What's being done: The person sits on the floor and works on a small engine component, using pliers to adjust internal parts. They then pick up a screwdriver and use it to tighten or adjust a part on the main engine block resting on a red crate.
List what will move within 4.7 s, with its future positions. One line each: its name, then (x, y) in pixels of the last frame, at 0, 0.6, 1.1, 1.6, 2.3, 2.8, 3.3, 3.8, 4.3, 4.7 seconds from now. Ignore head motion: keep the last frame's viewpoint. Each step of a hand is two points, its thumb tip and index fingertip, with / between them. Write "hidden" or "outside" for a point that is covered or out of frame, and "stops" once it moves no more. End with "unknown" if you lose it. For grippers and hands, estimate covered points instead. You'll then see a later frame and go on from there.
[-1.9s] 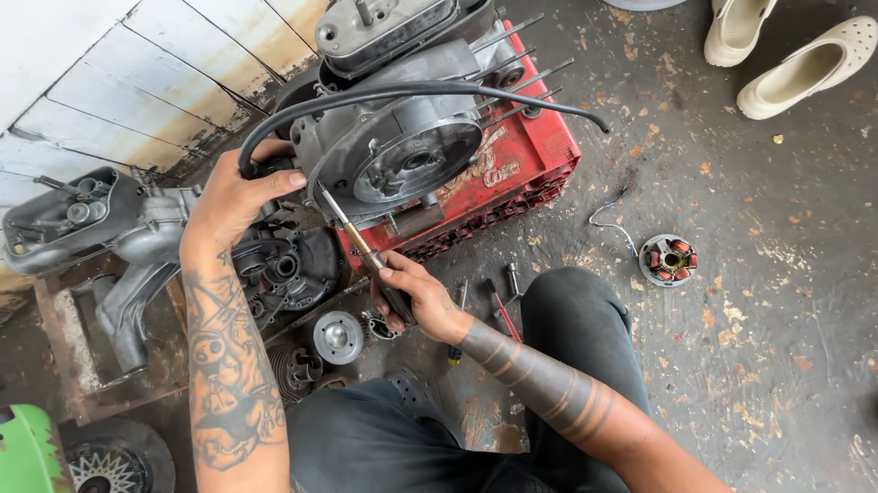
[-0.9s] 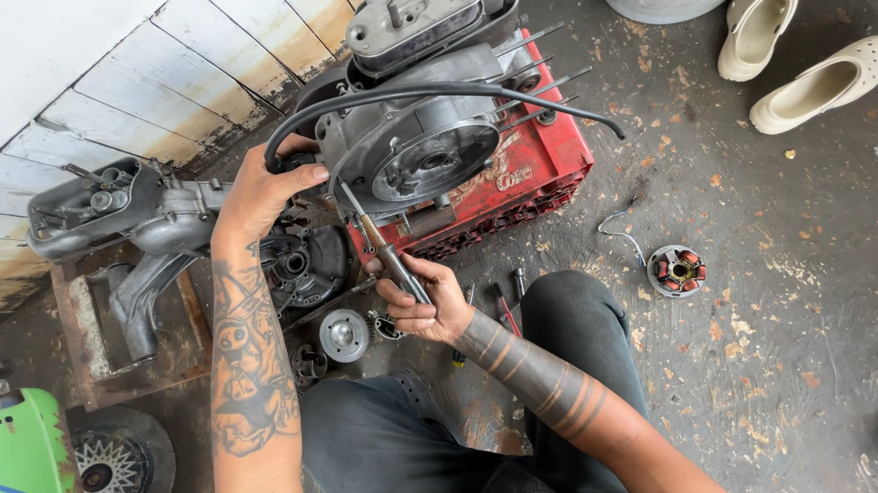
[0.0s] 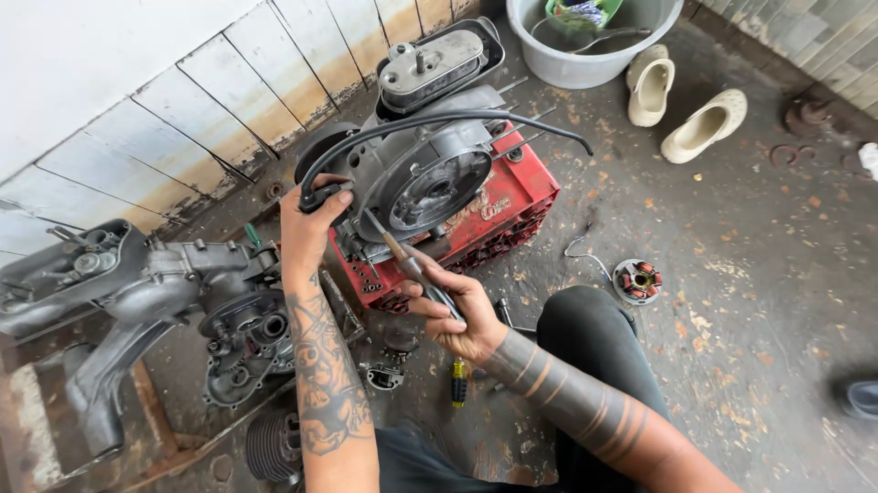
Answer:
dark-handled screwdriver: (413, 267) (408, 270) (407, 276) (407, 274) (393, 260) (412, 269) (402, 277) (413, 279) (407, 278) (404, 273)
right hand: (432, 267)/(401, 246) (419, 261)/(398, 243) (415, 264)/(396, 244) (413, 266)/(402, 242) (398, 281)/(393, 237) (419, 289)/(409, 247) (411, 293)/(403, 258) (419, 285)/(408, 253) (420, 270)/(415, 284) (409, 278)/(402, 248)

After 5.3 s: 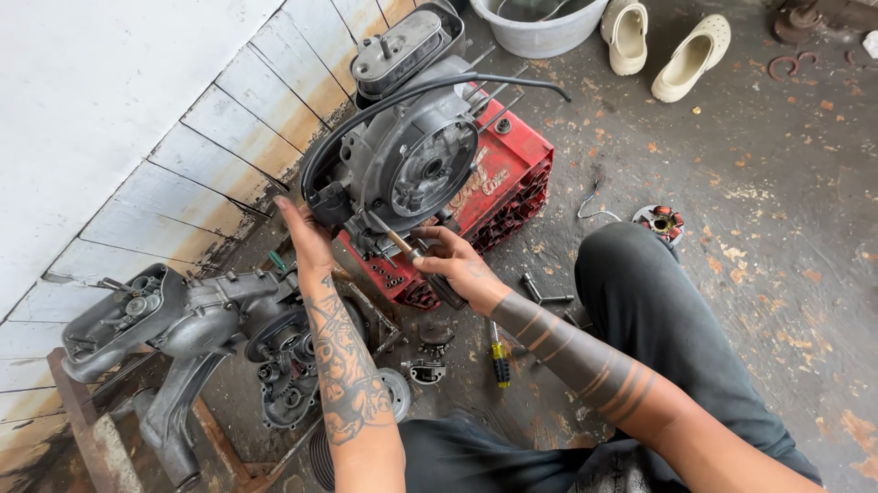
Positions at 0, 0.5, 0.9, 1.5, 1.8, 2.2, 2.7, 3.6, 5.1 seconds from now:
dark-handled screwdriver: (414, 257) (407, 258) (409, 255) (407, 267) (399, 274) (402, 268) (406, 279) stops
left hand: (272, 195)/(343, 192) (320, 201)/(316, 213) (331, 201)/(336, 194) (343, 215)/(340, 203) (343, 209)/(341, 201) (340, 205)/(339, 199) (344, 212)/(337, 204) (342, 207)/(340, 198) (348, 215)/(342, 192)
right hand: (419, 261)/(416, 233) (402, 279)/(404, 254) (400, 263)/(400, 253) (395, 271)/(388, 262) (392, 263)/(377, 262) (383, 250)/(376, 253) (384, 272)/(377, 258) (390, 246)/(375, 264) (383, 247)/(380, 262)

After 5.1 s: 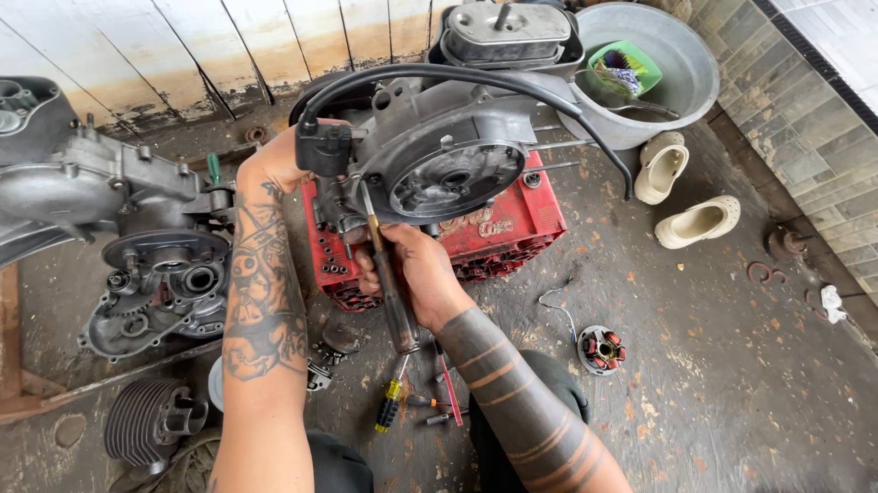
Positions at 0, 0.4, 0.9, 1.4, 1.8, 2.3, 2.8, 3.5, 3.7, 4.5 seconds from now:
dark-handled screwdriver: (384, 268) (384, 259) (377, 253) (378, 255) (373, 251) (374, 255) (368, 258) (383, 272) (393, 268) (391, 271)
left hand: (346, 156)/(353, 128) (332, 169)/(346, 146) (303, 174)/(319, 159) (300, 176)/(313, 163) (296, 177)/(309, 165) (302, 184)/(312, 175) (302, 182)/(310, 175) (337, 161)/(338, 158) (347, 141)/(356, 128) (353, 143)/(359, 141)
right hand: (374, 219)/(359, 233) (380, 214)/(367, 228) (376, 211)/(362, 222) (379, 215)/(360, 228) (373, 217)/(346, 226) (371, 216)/(354, 228) (365, 216)/(349, 228) (378, 221)/(369, 236) (393, 223)/(355, 236) (390, 229)/(355, 238)

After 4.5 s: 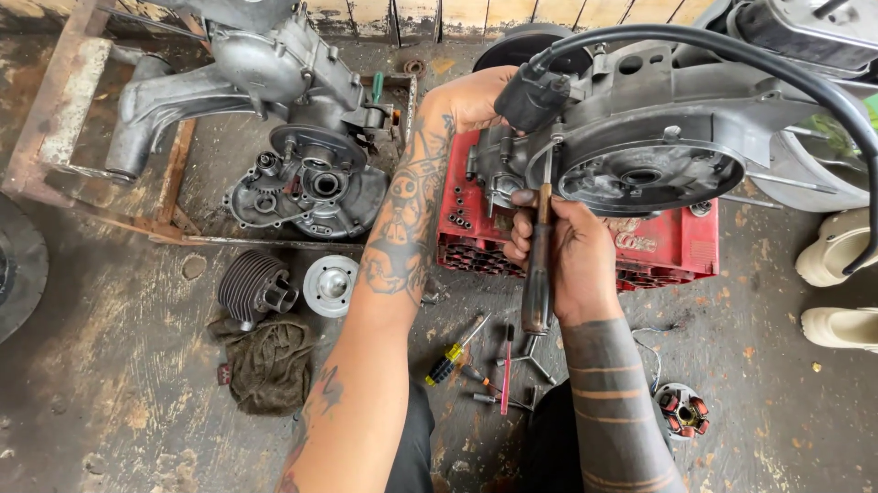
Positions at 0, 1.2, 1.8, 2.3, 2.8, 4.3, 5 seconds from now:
left hand: (539, 107)/(545, 107) (532, 112)/(533, 109) (539, 105)/(532, 110) (533, 108)/(535, 105) (538, 106)/(541, 107) (533, 99)/(531, 103) (531, 89)/(539, 86)
right hand: (557, 200)/(519, 197) (553, 198)/(517, 197) (551, 195)/(517, 193) (548, 194)/(513, 193) (548, 196)/(514, 194) (546, 195)/(511, 196) (541, 191)/(505, 191)

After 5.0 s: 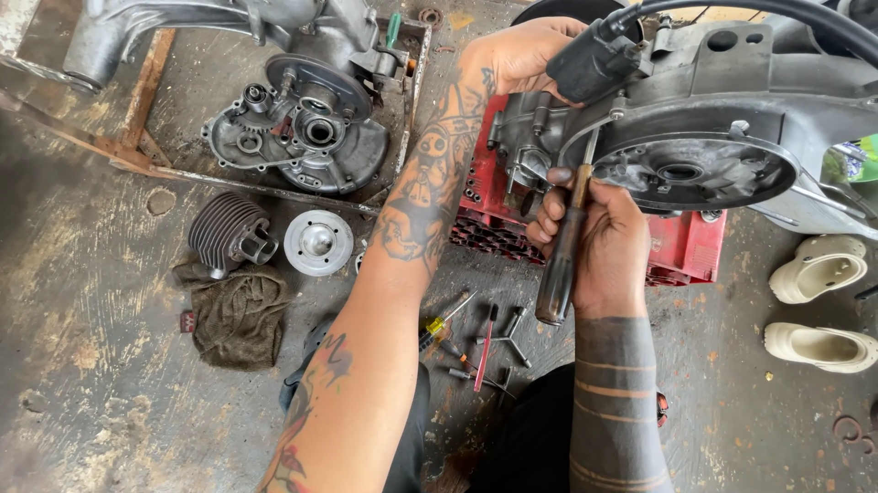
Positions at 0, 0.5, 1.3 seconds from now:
dark-handled screwdriver: (571, 227) (575, 225) (614, 141)
left hand: (593, 63)/(603, 61) (580, 50)/(608, 43) (589, 21)/(610, 33)
right hand: (597, 180)/(557, 175) (590, 180)/(579, 204) (601, 127)/(609, 107)

